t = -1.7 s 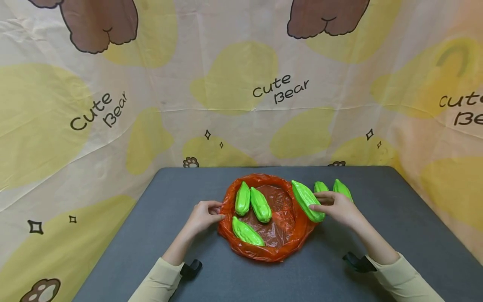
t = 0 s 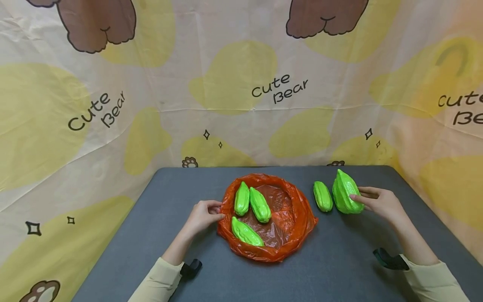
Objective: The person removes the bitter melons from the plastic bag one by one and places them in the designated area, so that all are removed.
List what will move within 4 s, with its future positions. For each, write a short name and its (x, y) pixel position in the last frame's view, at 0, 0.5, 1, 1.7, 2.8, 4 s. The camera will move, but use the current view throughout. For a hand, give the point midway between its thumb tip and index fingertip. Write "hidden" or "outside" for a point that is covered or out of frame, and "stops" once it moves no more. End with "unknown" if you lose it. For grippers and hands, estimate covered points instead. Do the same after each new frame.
green bitter melon: (349, 192) (358, 194) (364, 194) (368, 197) (365, 200) (363, 199)
right hand: (352, 193) (362, 195) (369, 195) (372, 198) (369, 199) (368, 198)

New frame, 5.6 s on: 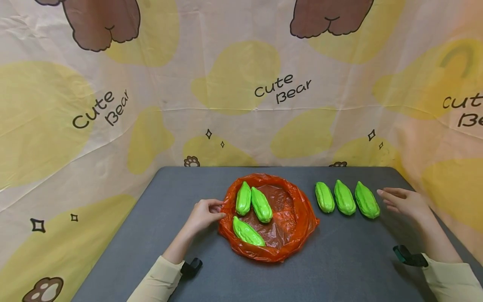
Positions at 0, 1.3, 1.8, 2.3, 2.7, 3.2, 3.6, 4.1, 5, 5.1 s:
right hand: (379, 192) (343, 178) (322, 176) (306, 178) (294, 178) (279, 181) (270, 186) (263, 193) (261, 201) (261, 201)

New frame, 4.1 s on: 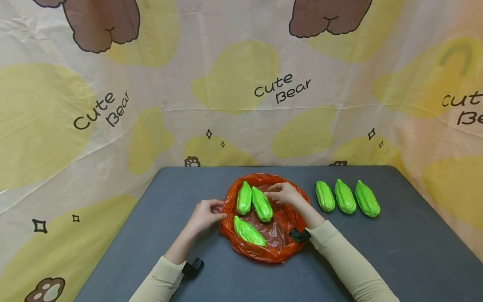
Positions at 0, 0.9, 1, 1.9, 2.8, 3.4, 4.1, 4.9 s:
green bitter melon: (262, 205) (262, 204) (262, 204) (262, 206) (267, 201) (272, 201) (283, 204) (299, 207)
right hand: (264, 192) (262, 200) (262, 200) (261, 203) (267, 198) (272, 197) (282, 200) (299, 203)

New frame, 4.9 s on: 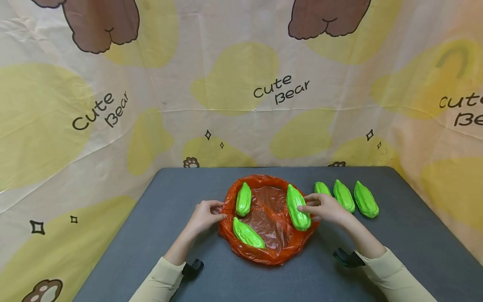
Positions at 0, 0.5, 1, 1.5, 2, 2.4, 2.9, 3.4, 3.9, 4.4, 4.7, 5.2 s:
green bitter melon: (298, 208) (311, 210) (324, 214) (332, 222) (335, 228) (335, 232) stops
right hand: (298, 204) (311, 206) (326, 210) (333, 216) (336, 223) (337, 226) (337, 229) (338, 230) (339, 228) (341, 224) (342, 212) (322, 201)

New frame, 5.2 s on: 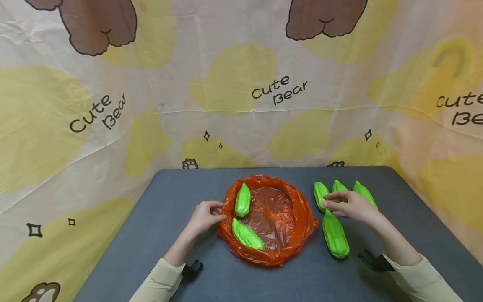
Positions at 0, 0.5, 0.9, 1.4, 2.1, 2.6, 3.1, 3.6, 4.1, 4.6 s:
right hand: (320, 201) (302, 198) (286, 203) (269, 209) (253, 223) (245, 232) (243, 236) (244, 236) (247, 233) (249, 227)

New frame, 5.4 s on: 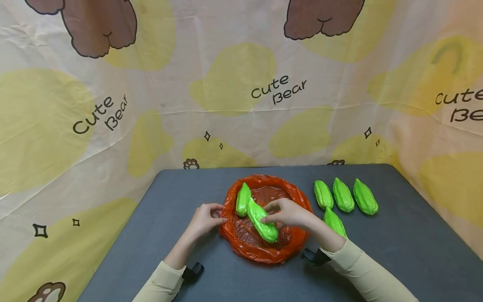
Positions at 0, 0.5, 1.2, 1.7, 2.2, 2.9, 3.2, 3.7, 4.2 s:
green bitter melon: (262, 221) (274, 216) (289, 215) (301, 213) (316, 213) (335, 213) (342, 215) (350, 221) (355, 228)
right hand: (259, 216) (271, 212) (286, 210) (299, 209) (314, 208) (334, 209) (342, 210) (352, 215) (357, 219)

